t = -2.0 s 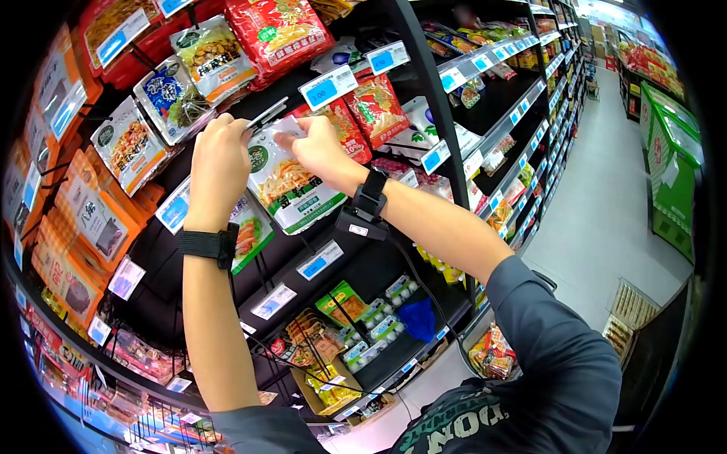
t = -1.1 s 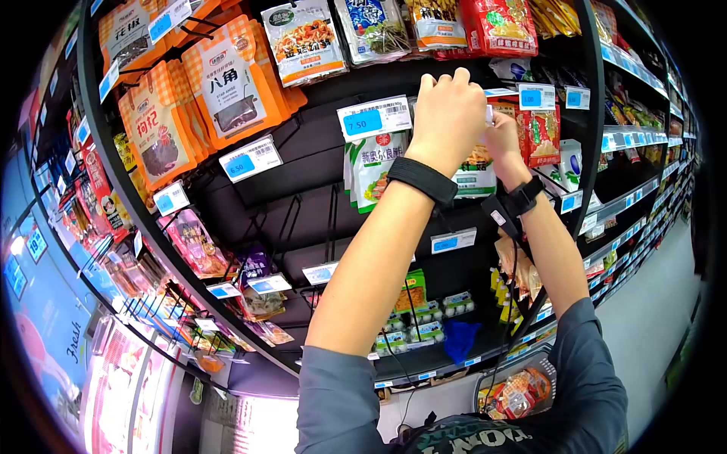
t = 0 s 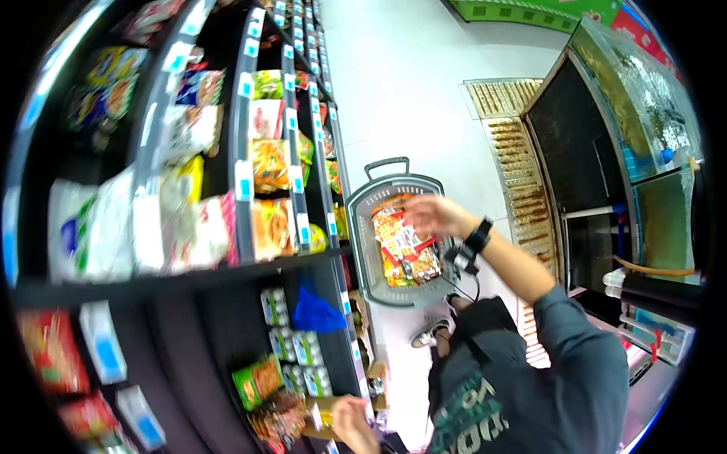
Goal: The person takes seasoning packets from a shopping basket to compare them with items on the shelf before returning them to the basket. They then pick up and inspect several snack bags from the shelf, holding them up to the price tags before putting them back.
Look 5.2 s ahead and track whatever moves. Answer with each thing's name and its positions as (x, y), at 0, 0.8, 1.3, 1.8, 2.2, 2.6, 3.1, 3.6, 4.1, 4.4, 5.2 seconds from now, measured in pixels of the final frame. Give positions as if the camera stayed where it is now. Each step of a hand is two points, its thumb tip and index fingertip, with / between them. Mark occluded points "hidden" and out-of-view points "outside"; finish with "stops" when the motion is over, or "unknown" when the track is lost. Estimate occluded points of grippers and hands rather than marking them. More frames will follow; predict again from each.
orange checkered spouted seasoning pouch: hidden hidden hidden hidden (394, 228) (394, 232) (396, 237) (394, 238) (392, 245) (399, 267) outside
orange checkered spouted seasoning pouch: hidden hidden hidden hidden hidden hidden hidden hidden (400, 275) (404, 281) outside
bunch of orange checkered seasoning pouches: (398, 236) (398, 236) (400, 252) (390, 274) (391, 295) (396, 306) (396, 304) (398, 305) (396, 323) (380, 390) outside
left hand: (351, 406)/(354, 399) (409, 367)/(413, 366) (389, 341)/(394, 341) (395, 294)/(382, 292) (392, 305)/(385, 301) (396, 313)/(391, 311) (395, 311)/(391, 309) (397, 313)/(393, 310) (397, 336)/(390, 328) (383, 403)/(378, 393) outside
right hand: (415, 202)/(406, 208) (406, 237)/(395, 224) (404, 244)/(406, 243) (390, 271)/(388, 269) (405, 232)/(406, 224) (404, 239)/(404, 224) (399, 244)/(395, 227) (399, 246)/(401, 230) (404, 268)/(399, 263) (411, 273)/(412, 262) outside

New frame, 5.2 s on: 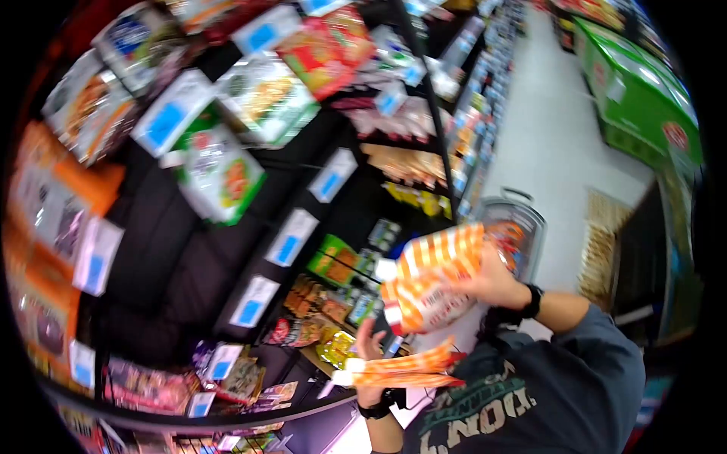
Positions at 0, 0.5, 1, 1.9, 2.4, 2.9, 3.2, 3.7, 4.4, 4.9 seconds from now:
orange checkered spouted seasoning pouch: (437, 276) (354, 298) (334, 283) (172, 278) (333, 164) (510, 162) (547, 168) (525, 169) (198, 305) (161, 295)
orange checkered spouted seasoning pouch: (426, 312) (385, 328) (343, 394) (345, 430) (342, 409) (355, 383) (359, 368) (333, 411) (336, 441) (333, 445)
bunch of orange checkered seasoning pouches: (403, 369) (405, 344) (326, 377) (324, 417) (315, 387) (332, 356) (342, 342) (318, 391) (312, 427) (308, 432)
left hand: (392, 360)/(374, 323) (388, 347)/(371, 336) (342, 405)/(320, 396) (340, 439)/(320, 427) (334, 419)/(316, 404) (344, 392)/(325, 373) (349, 380)/(326, 359) (326, 415)/(298, 396) (326, 446)/(309, 432) (326, 447)/(310, 434)
right hand: (445, 286)/(440, 264) (386, 292)/(370, 276) (336, 255)/(326, 252) (151, 229)/(147, 227) (339, 87)/(333, 76) (516, 128)/(513, 125) (557, 158)/(552, 155) (541, 150)/(534, 141) (160, 254)/(154, 256) (132, 232)/(126, 230)

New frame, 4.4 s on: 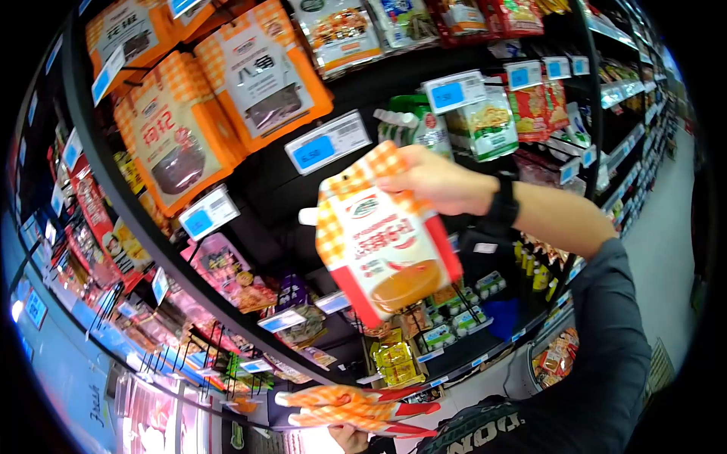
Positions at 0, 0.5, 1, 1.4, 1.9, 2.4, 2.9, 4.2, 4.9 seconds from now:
orange checkered spouted seasoning pouch: (382, 236) (364, 208) (360, 196) (362, 192) (354, 195) (344, 204) (358, 203) stops
orange checkered spouted seasoning pouch: (361, 421) (355, 424) (365, 415) (367, 411) (372, 409) (376, 418) (380, 422) (368, 424) (372, 426)
bunch of orange checkered seasoning pouches: (352, 398) (344, 400) (356, 390) (360, 389) (366, 386) (370, 396) (371, 400) stops
blue and white 6.50 price tag: (328, 142) (328, 142) (328, 142) (328, 142) (328, 142) (328, 142) (328, 142) (323, 128) (323, 132)
right hand: (377, 178)/(367, 177) (376, 146)/(365, 142) (361, 144)/(354, 143) (368, 139)/(361, 136) (357, 143)/(349, 139) (345, 145)/(333, 138) (349, 147)/(342, 136) (367, 161)/(324, 130) (360, 153)/(345, 125)

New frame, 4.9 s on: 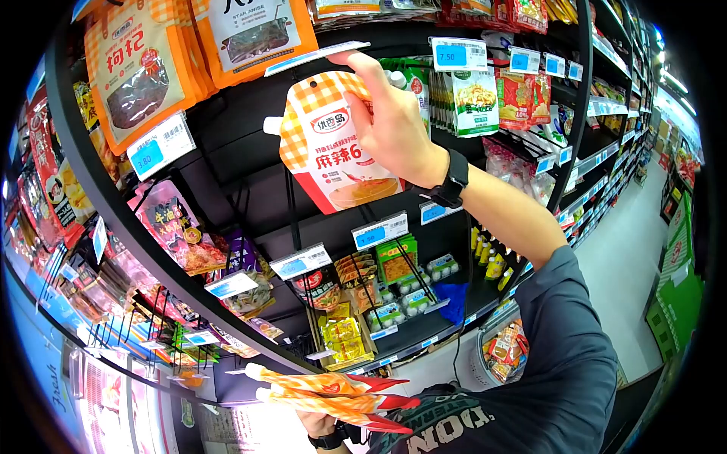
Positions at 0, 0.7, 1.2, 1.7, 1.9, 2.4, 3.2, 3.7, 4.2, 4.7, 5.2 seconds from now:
orange checkered spouted seasoning pouch: (338, 145) (336, 150) (313, 135) (315, 123) (315, 123) (315, 123) (315, 123) (315, 123) (315, 123) (315, 123) hidden
orange checkered spouted seasoning pouch: (332, 409) (331, 405) (338, 378) (336, 373) (341, 359) (336, 360) (347, 347) (369, 320) (374, 320) (388, 210) (362, 159)
bunch of orange checkered seasoning pouches: (327, 386) (329, 382) (322, 336) (304, 326) (307, 307) (308, 312) (287, 293) (311, 257) (300, 256) (299, 339) (257, 372)
blue and white 6.50 price tag: (317, 58) (313, 74) stops
left hand: (317, 400)/(309, 378) (320, 402)/(309, 374) (327, 385)/(312, 360) (324, 381)/(306, 363) (332, 369)/(315, 352) (329, 365)/(310, 347) (325, 361)/(309, 342) (319, 349)/(333, 332) (312, 354)/(329, 329) (274, 377)/(275, 349) (243, 403)/(238, 375)
right hand: (351, 93)/(344, 54) (336, 89)/(341, 83) (321, 88)/(320, 87) (318, 152)/(339, 152) (328, 232)/(359, 213) (287, 100)/(323, 118) (352, 309)/(360, 284) (372, 282)/(373, 265) (379, 273)/(362, 256) (405, 154)/(386, 143) (374, 92)/(354, 76)

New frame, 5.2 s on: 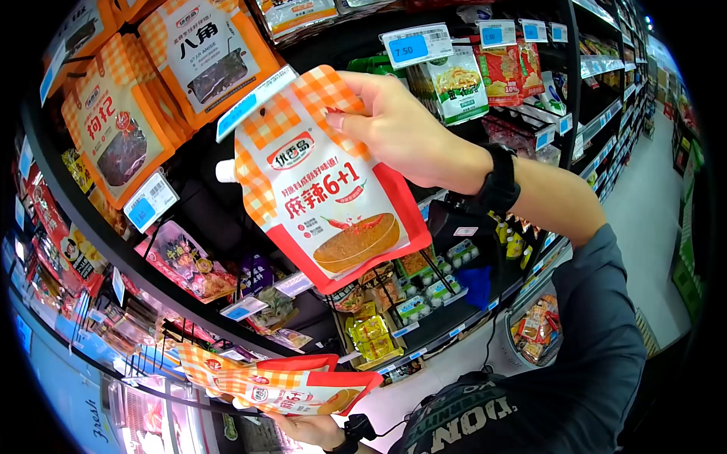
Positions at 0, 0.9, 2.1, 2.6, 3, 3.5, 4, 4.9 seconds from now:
bunch of orange checkered seasoning pouches: (278, 384) (277, 385) (283, 386) (284, 384) (253, 408) (168, 211) (130, 233) (135, 253)
left hand: (267, 413)/(262, 388) (270, 414)/(266, 389) (276, 410)/(274, 387) (275, 407)/(272, 385) (255, 398)/(250, 373) (145, 244)/(147, 160) (132, 195)/(151, 137) (157, 215)/(149, 138)

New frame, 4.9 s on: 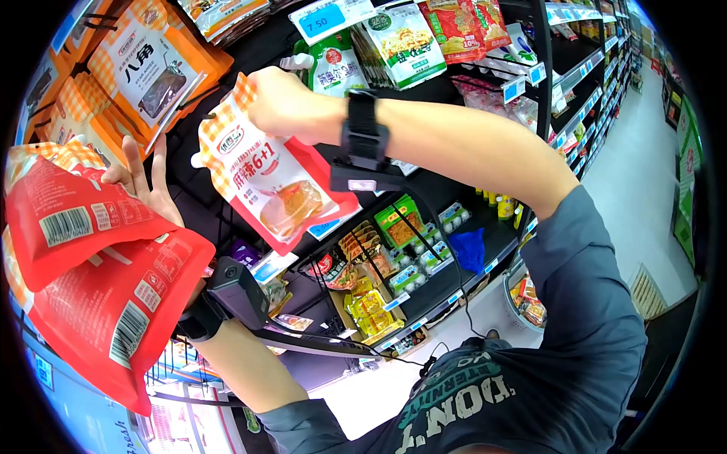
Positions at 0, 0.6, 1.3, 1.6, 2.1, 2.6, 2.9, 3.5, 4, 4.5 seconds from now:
orange checkered spouted seasoning pouch: (267, 168) (259, 127) (253, 128) (253, 128) (253, 128) (253, 128) (253, 128) (253, 128) (253, 128) hidden
bunch of orange checkered seasoning pouches: (102, 267) (96, 270) (279, 257) (317, 249) (325, 265) (337, 259) (336, 252) (334, 225) (320, 198) (283, 170)
blue and white 6.50 price tag: (176, 113) (176, 111) (187, 115) (187, 115) (187, 115) (187, 115) (187, 115) (187, 115) (187, 115) (188, 87)
left hand: (113, 232)/(98, 170) (126, 256)/(97, 192) (254, 308)/(272, 289) (275, 299)/(286, 282) (278, 291)/(290, 277) (291, 285)/(302, 280) (292, 281)/(303, 275) (447, 358)/(430, 306) (184, 169)/(164, 112) (174, 106)/(173, 96)
right hand: (245, 107)/(248, 100) (257, 111)/(261, 100) (305, 226)/(298, 228) (320, 206)/(312, 208) (340, 202)/(318, 208) (330, 206)/(323, 205) (333, 195)/(321, 199) (353, 156)/(337, 158) (296, 117)/(296, 132) (248, 94)/(248, 104)

